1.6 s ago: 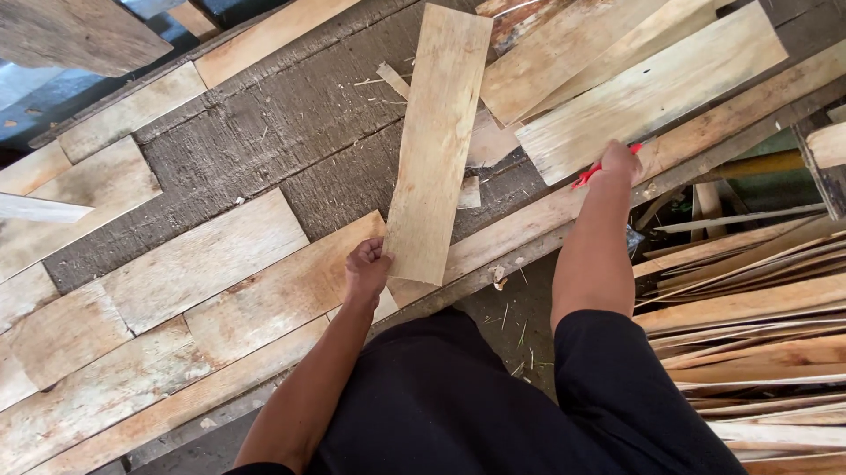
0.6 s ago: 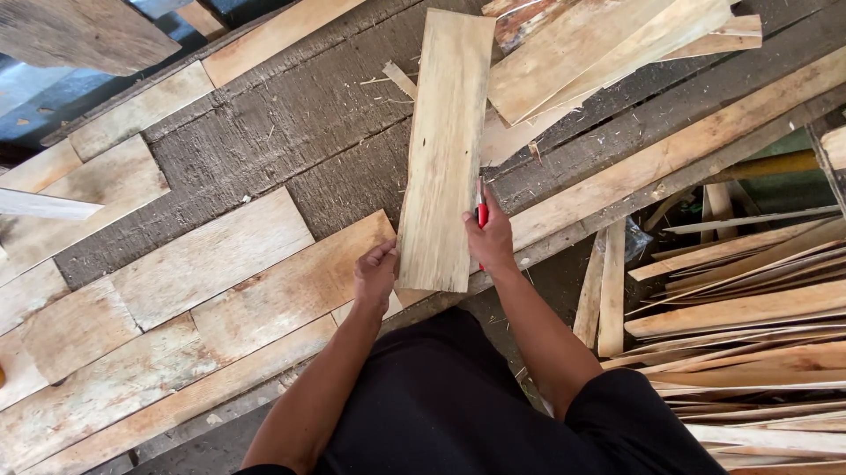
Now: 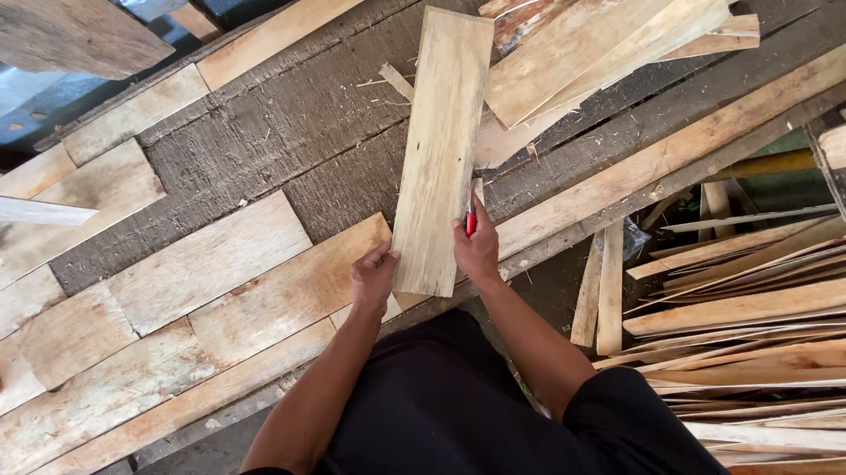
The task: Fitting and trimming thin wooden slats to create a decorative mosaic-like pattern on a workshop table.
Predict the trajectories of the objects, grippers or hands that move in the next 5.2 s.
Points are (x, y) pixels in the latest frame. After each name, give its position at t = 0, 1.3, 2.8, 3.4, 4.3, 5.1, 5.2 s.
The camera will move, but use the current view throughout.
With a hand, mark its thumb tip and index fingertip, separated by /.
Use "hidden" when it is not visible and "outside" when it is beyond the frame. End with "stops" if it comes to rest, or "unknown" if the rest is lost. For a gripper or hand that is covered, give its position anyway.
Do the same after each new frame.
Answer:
red utility knife: (471, 222) (471, 222) (606, 127) (666, 65) (504, 32) (399, 294) (413, 268)
long pale wooden slat: (442, 152) (441, 156) (627, 45) (655, 24) (630, 95) stops
beige wooden slat: hidden hidden hidden hidden hidden (353, 131) (334, 149)
left hand: (397, 253)/(392, 241) (400, 258)/(394, 246) (380, 248)/(380, 241) (387, 249)/(388, 244) (400, 251)/(399, 247) (298, 249)/(296, 236) (269, 264)/(267, 257)
right hand: (455, 220)/(472, 190) (456, 223)/(472, 192) (598, 110)/(612, 104) (653, 74)/(688, 54) (496, 45)/(520, 24) (371, 295)/(369, 271) (384, 263)/(383, 246)

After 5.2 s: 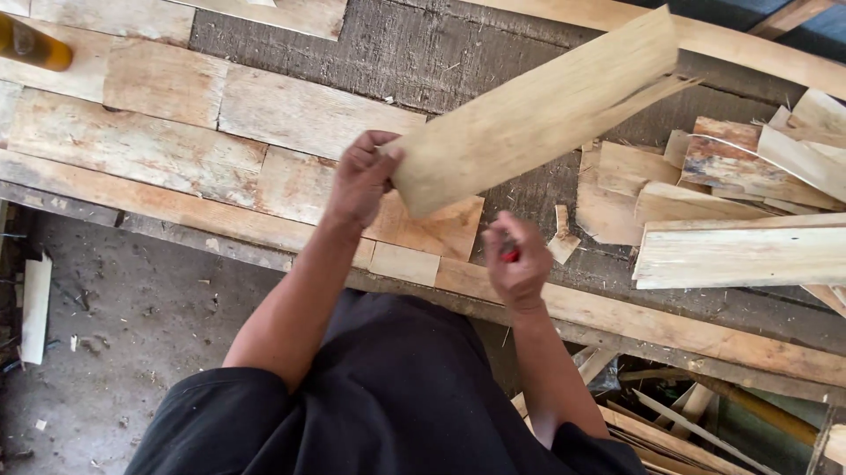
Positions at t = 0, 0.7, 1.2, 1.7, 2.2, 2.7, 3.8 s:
red utility knife: (509, 252) (536, 188) (466, 138) (432, 87) (432, 93) (433, 93) (440, 94)
beige wooden slat: (535, 113) (389, 167) (332, 94) (302, 56) stops
left hand: (399, 151)/(399, 144) (276, 131)/(270, 126) (243, 92)/(245, 90) (230, 78)/(224, 62) (229, 75)/(222, 60) (231, 73)/(230, 67) (234, 74)/(234, 71)
right hand: (488, 229)/(502, 216) (509, 171)/(524, 160) (446, 127)/(468, 106) (412, 82)/(430, 76) (411, 91)/(431, 85) (413, 91)/(429, 83) (419, 92)/(437, 82)

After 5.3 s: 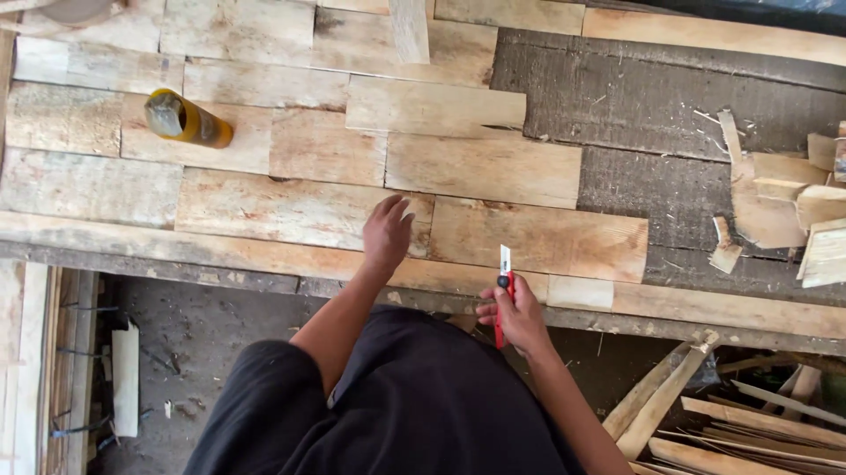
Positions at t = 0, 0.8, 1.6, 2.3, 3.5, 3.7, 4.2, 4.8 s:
red utility knife: (502, 293) (479, 161) (471, 126) (467, 121) (468, 124) (465, 126) (462, 122) (460, 141)
left hand: (409, 214)/(405, 201) (450, 156)/(446, 117) (455, 156)/(450, 123) (449, 157)/(451, 124) stops
right hand: (496, 288)/(496, 279) (477, 182)/(488, 147) (473, 145)/(480, 112) (471, 140)/(476, 109) (471, 140)/(477, 108) (471, 140)/(474, 110) (465, 141)/(473, 107) (460, 168)/(468, 130)

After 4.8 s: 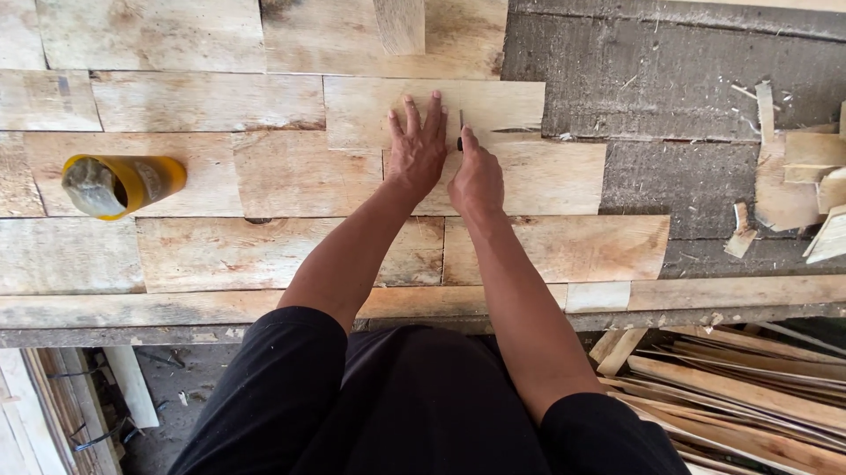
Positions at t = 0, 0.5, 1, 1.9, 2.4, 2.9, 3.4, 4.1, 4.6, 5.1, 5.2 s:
red utility knife: (461, 141) (461, 168) (474, 155) (464, 120) (463, 124) (463, 142) (463, 159) (471, 146) (464, 123) stops
right hand: (463, 176)/(471, 126) (466, 200)/(469, 155) (478, 184)/(479, 146) (475, 137)/(473, 100) (475, 151)/(472, 108) (470, 168)/(471, 127) (472, 188)/(469, 145) (475, 173)/(476, 135) (473, 146)/(472, 106) (470, 148)/(471, 103) (469, 156)/(471, 109)

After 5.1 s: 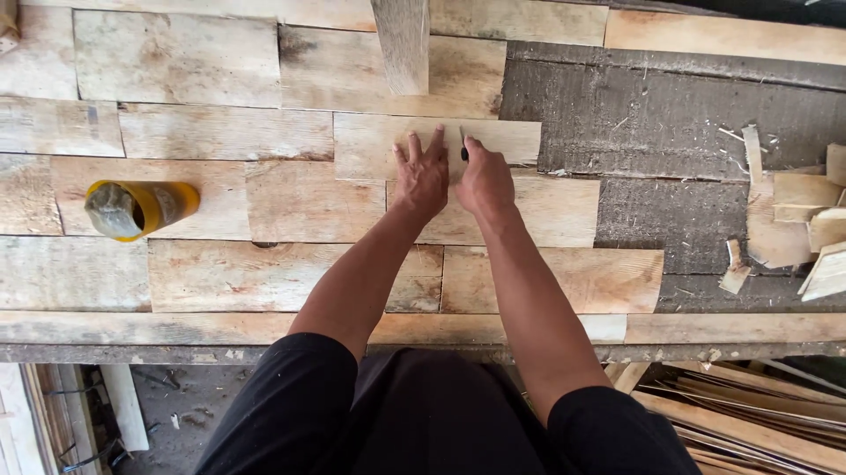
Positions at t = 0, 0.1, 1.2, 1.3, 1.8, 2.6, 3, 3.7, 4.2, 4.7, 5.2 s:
red utility knife: (464, 152) (465, 153) (464, 151) (463, 150) (462, 148) (463, 161) (471, 201) (529, 259) stops
beige wooden slat: (435, 146) (436, 143) (433, 146) (433, 146) (432, 144) (432, 136) (437, 138) (446, 138) (439, 149) (439, 201) (419, 196)
left hand: (439, 179)/(441, 146) (437, 177)/(440, 145) (441, 177)/(440, 146) (440, 178)/(440, 144) (439, 176)/(438, 144) (436, 174)/(438, 136) (443, 169)/(445, 135) (404, 162)/(373, 131) (378, 170)/(335, 150) (375, 200)/(377, 197) (365, 214)/(365, 198)
right hand: (471, 176)/(472, 133) (469, 183)/(472, 139) (469, 167)/(471, 133) (471, 167)/(472, 132) (468, 165)/(471, 132) (469, 186)/(467, 151) (473, 229)/(474, 202) (538, 233)/(552, 226) (523, 160)/(563, 129) (555, 188)/(577, 172) (647, 222)/(661, 210)

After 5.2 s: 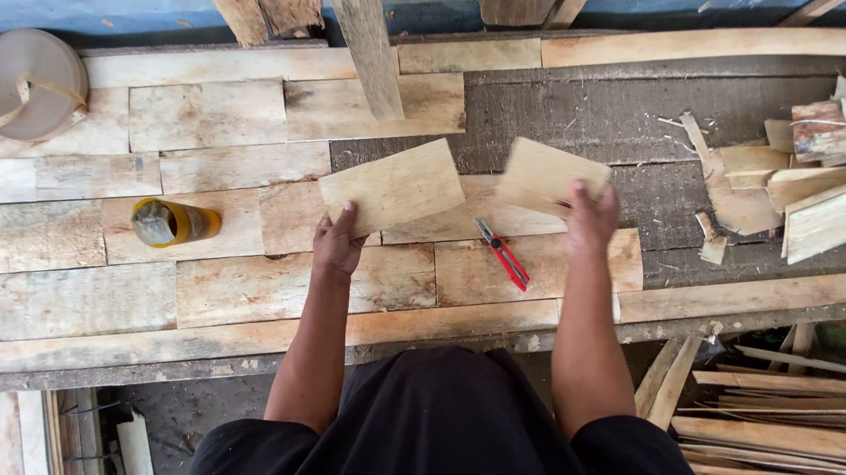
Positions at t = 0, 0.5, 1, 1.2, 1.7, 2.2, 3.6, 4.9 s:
beige wooden slat: (393, 187) (408, 201) (406, 192) (399, 165) (387, 164) stops
short cracked wooden offcut: (553, 178) (595, 220) stops
left hand: (348, 204)/(348, 195) (367, 210)/(366, 204) (364, 199)/(362, 201) (345, 189)/(337, 180) (341, 192)/(342, 186) (344, 192)/(344, 186) (343, 195)/(341, 179) (378, 205)/(367, 178)
right hand: (579, 177)/(592, 171) (584, 191)/(609, 182) (446, 196)/(463, 164) (439, 173)/(458, 147) (429, 172)/(443, 154) (430, 172)/(443, 153) (424, 172)/(439, 150) (422, 174)/(439, 143)

